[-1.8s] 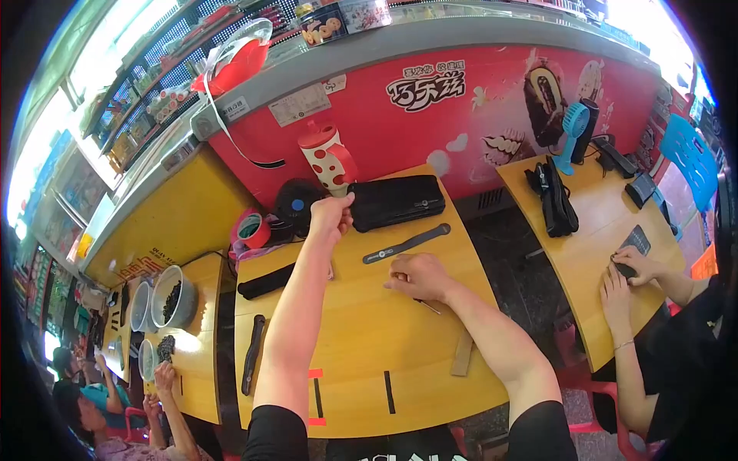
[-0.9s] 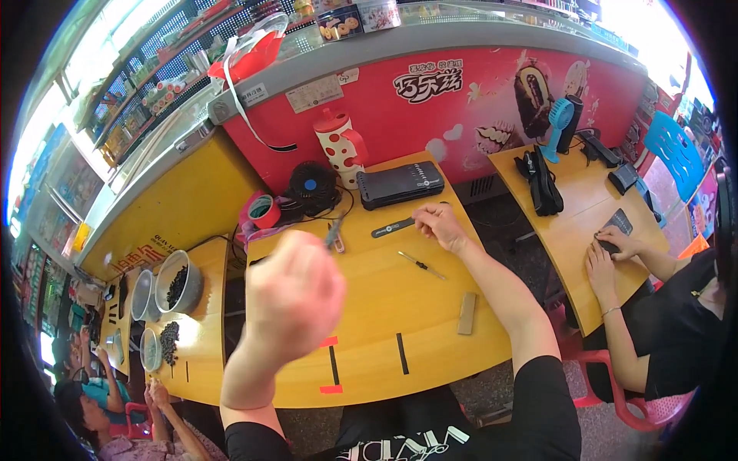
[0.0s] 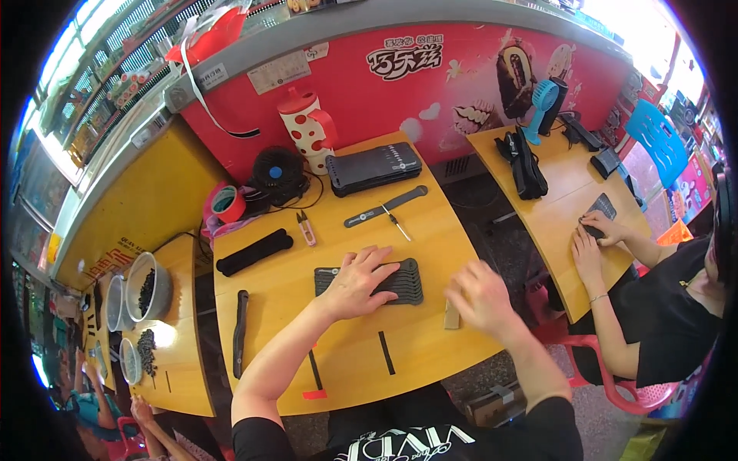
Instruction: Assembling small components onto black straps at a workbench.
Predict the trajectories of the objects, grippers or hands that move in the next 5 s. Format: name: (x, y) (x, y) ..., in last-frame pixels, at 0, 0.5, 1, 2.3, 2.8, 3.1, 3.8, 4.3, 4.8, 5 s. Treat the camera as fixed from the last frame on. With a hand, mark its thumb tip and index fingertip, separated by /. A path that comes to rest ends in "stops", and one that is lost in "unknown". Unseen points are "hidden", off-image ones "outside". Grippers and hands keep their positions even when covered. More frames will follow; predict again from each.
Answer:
flat brown rectangular block: (452, 311) (435, 277) (434, 280) (435, 281) (436, 280) (435, 281) (435, 278) (429, 279) stops
left hand: (391, 298)/(396, 267) (402, 304)/(411, 273) (401, 302)/(412, 271) (404, 306)/(418, 286) (405, 306)/(419, 285) (405, 305)/(420, 286) (409, 306)/(422, 295) (408, 306)/(413, 280) (409, 306)/(418, 265) (409, 304)/(421, 271)
right hand: (450, 296)/(455, 281) (439, 301)/(440, 270) (439, 304)/(440, 275) (443, 299)/(442, 273) (442, 299)/(440, 270) (439, 307)/(439, 273) (441, 302)/(441, 276) (435, 304)/(432, 288) stops

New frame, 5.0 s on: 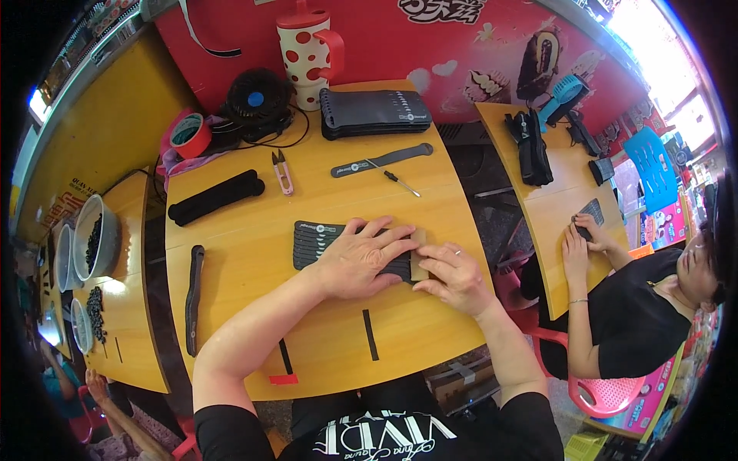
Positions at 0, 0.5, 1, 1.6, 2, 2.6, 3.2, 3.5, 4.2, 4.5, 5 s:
flat brown rectangular block: (419, 254) (416, 255) (414, 255) (415, 254) (414, 252) (429, 256) (458, 249) (385, 236) (374, 248) (374, 239) (375, 240)
left hand: (395, 279)/(414, 242) (394, 279)/(412, 246) (390, 278)/(409, 245) (388, 278)/(410, 245) (388, 277)/(410, 244) (374, 262)/(380, 225) (340, 265)/(342, 222) (353, 229)/(353, 204) (361, 257)/(368, 220) (361, 250)/(365, 212) (368, 256)/(369, 218)
right hand: (421, 287)/(424, 265) (427, 285)/(423, 270) (427, 281)/(423, 272) (428, 272)/(428, 258) (424, 274)/(424, 259) (421, 284)/(430, 263) (445, 253)/(448, 241) (380, 242)/(384, 228) (387, 283)/(386, 271) (394, 269)/(390, 263) (395, 264)/(390, 261)

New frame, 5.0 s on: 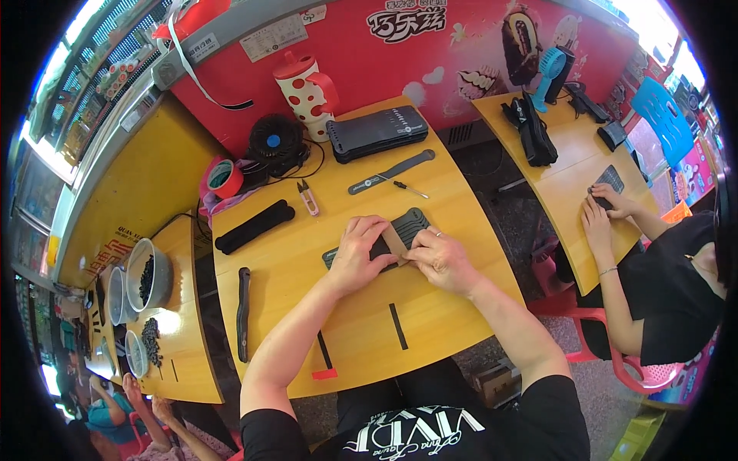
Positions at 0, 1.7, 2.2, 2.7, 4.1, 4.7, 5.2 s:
fanned bundle of black straps: (378, 244) (377, 250) (377, 250) (377, 250) (354, 250) (376, 235) (378, 234)
flat brown rectangular block: (394, 243) (396, 242) (396, 242) (393, 244) (438, 213) stops
right hand: (415, 262)/(410, 260) (411, 262)/(410, 260) (408, 266)/(399, 256) (413, 265)/(409, 257) (416, 267)/(403, 252) (428, 236)/(429, 245) (437, 224)/(428, 241)

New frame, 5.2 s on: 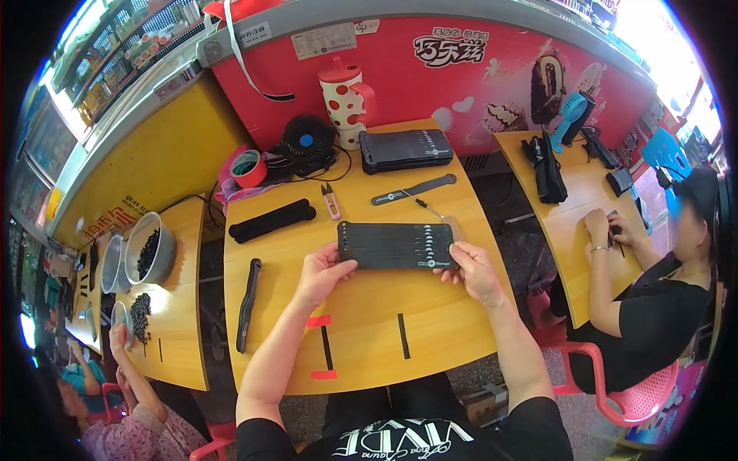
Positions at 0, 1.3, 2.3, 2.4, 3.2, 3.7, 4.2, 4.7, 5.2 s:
fanned bundle of black straps: (394, 245) (393, 285) (429, 269) (430, 264) (418, 231) (416, 232) (406, 227) (410, 220) (417, 224)
left hand: (353, 259)/(355, 245) (410, 253)/(410, 226) (442, 220)/(447, 225) (442, 219)/(448, 224) (413, 178)/(419, 181) (402, 171)/(408, 179) (378, 163)/(385, 173) (383, 170)/(391, 173) (383, 165)/(391, 171)
right hand: (453, 244)/(442, 259) (446, 254)/(442, 265) (447, 253)/(441, 265) (447, 252)/(440, 264) (438, 256)/(432, 269) (436, 265)/(450, 284) (436, 269)/(442, 289) (446, 257)/(443, 276) (437, 273)/(434, 286)

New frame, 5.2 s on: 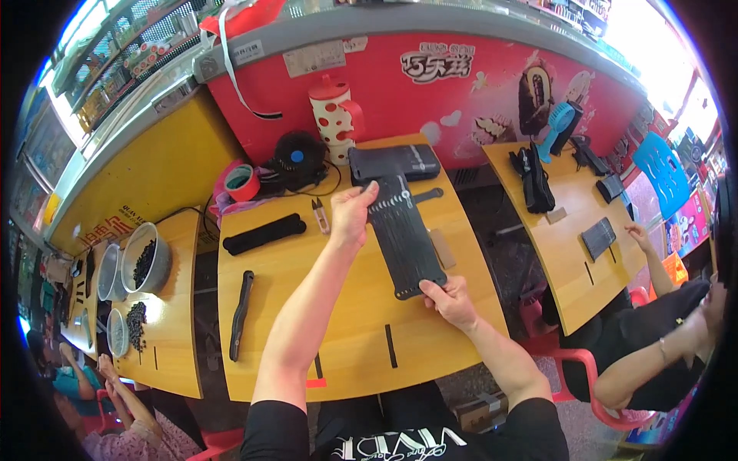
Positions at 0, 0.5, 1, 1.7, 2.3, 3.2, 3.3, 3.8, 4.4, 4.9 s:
fanned bundle of black straps: (405, 237) (400, 233) (407, 224) (387, 167) (438, 260) (420, 245) (421, 245) (410, 246) (445, 245) (437, 251)
left hand: (371, 181)/(380, 187) (379, 186)/(387, 192) (383, 180)/(386, 184) (376, 183)/(370, 187) (396, 279)/(383, 237) (370, 243)/(374, 242) (369, 243)/(373, 242) (360, 247)/(364, 244) (384, 266)/(406, 263) (376, 265)/(382, 239)
right hand: (424, 285)/(422, 298) (424, 279)/(423, 294) (428, 273)/(430, 287) (440, 263)/(435, 275) (450, 262)/(452, 251) (458, 249)/(451, 248) (457, 249)/(450, 247) (445, 249)/(440, 239) (513, 235)/(487, 215) (499, 231)/(477, 224)

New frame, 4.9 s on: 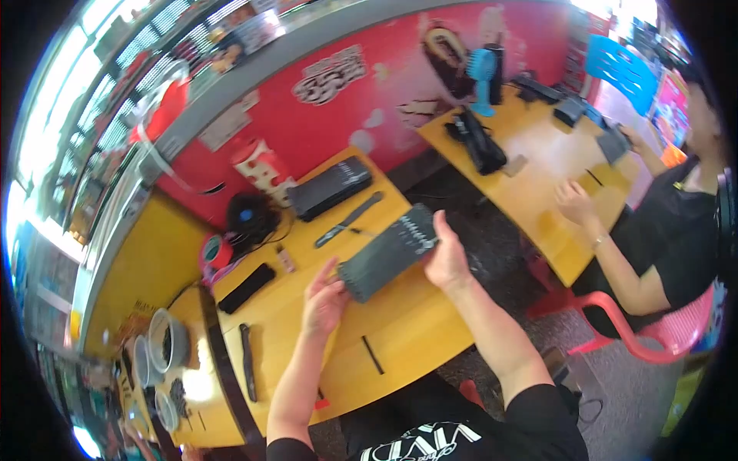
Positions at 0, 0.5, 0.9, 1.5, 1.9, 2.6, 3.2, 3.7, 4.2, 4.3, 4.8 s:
fanned bundle of black straps: (389, 252) (389, 257) (384, 255) (379, 258) (531, 194) stops
left hand: (338, 285)/(339, 259) (341, 281)/(347, 263) (328, 270)/(338, 260) (341, 269)/(346, 258) (362, 283)/(360, 269) (357, 283)/(357, 273) stops
right hand: (442, 211)/(417, 213) (442, 212)/(414, 215) (448, 212)/(415, 211) (420, 225)/(411, 221) (559, 183)/(557, 181) (447, 233)/(445, 224) (352, 256)/(351, 252) (349, 261)/(348, 256) (348, 263)/(349, 262) stops

